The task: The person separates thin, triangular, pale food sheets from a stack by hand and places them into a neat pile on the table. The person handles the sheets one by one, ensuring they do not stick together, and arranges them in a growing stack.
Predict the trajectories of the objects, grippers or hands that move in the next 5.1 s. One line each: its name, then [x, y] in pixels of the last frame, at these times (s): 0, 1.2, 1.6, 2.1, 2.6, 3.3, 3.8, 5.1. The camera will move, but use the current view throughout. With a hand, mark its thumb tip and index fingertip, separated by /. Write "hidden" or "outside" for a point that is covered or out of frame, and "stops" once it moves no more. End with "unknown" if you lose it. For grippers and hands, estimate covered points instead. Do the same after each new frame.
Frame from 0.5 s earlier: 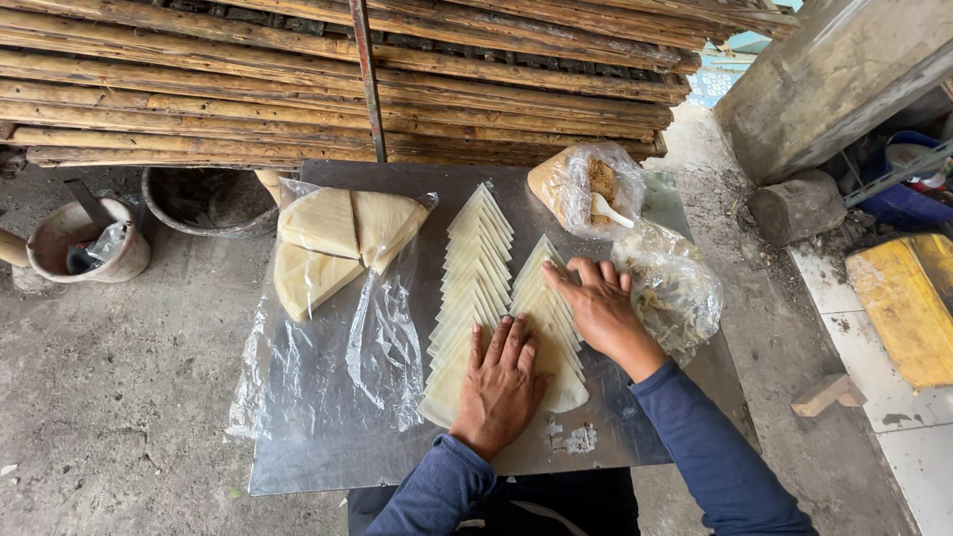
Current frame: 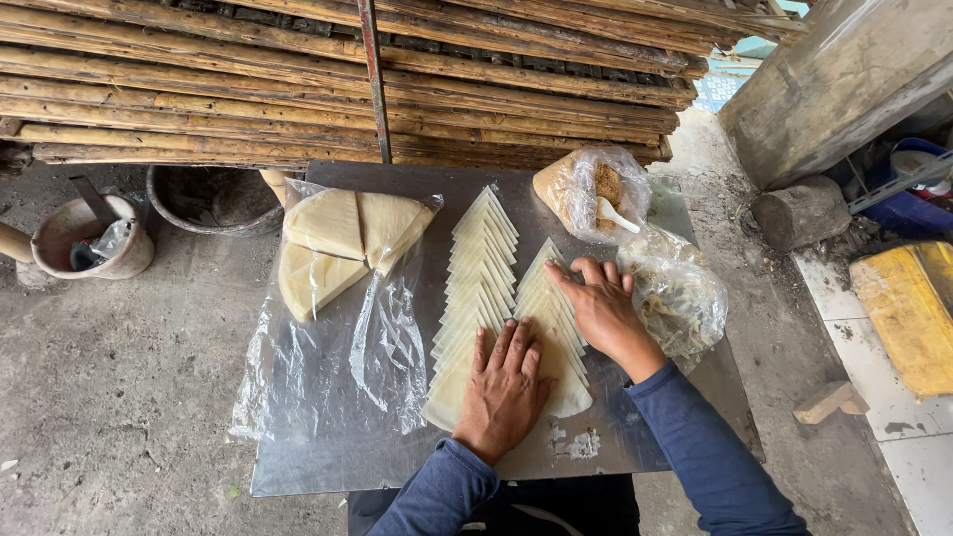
right hand: [595, 300]/[550, 264] [577, 275]/[548, 244] [591, 278]/[551, 250] [594, 278]/[560, 244] [591, 275]/[564, 242] [591, 263]/[558, 241] [583, 264]/[556, 235] [689, 318]/[667, 283]

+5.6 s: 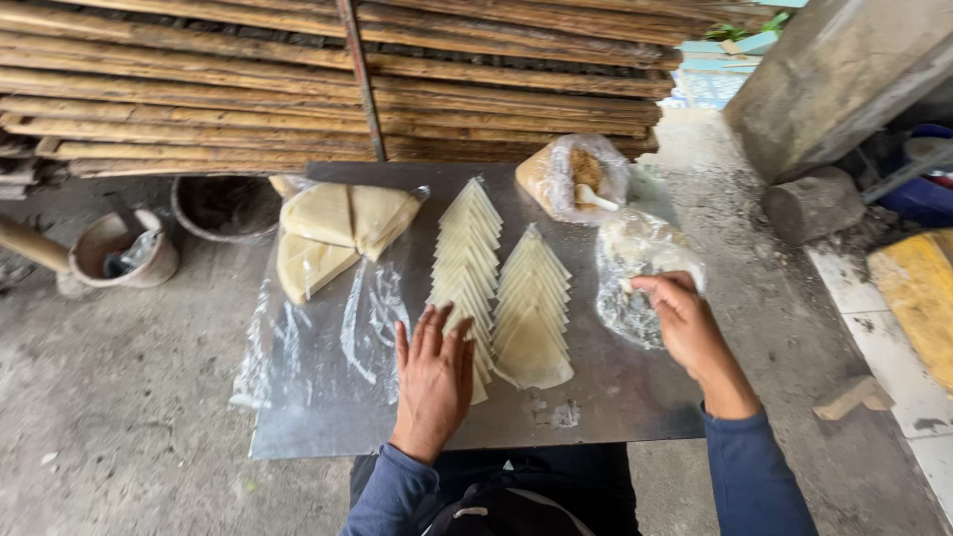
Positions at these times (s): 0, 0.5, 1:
left hand: [469, 345]/[465, 319] [432, 356]/[423, 313] [427, 357]/[420, 315]
right hand: [652, 301]/[631, 285] [475, 364]/[456, 330] [496, 335]/[459, 308]

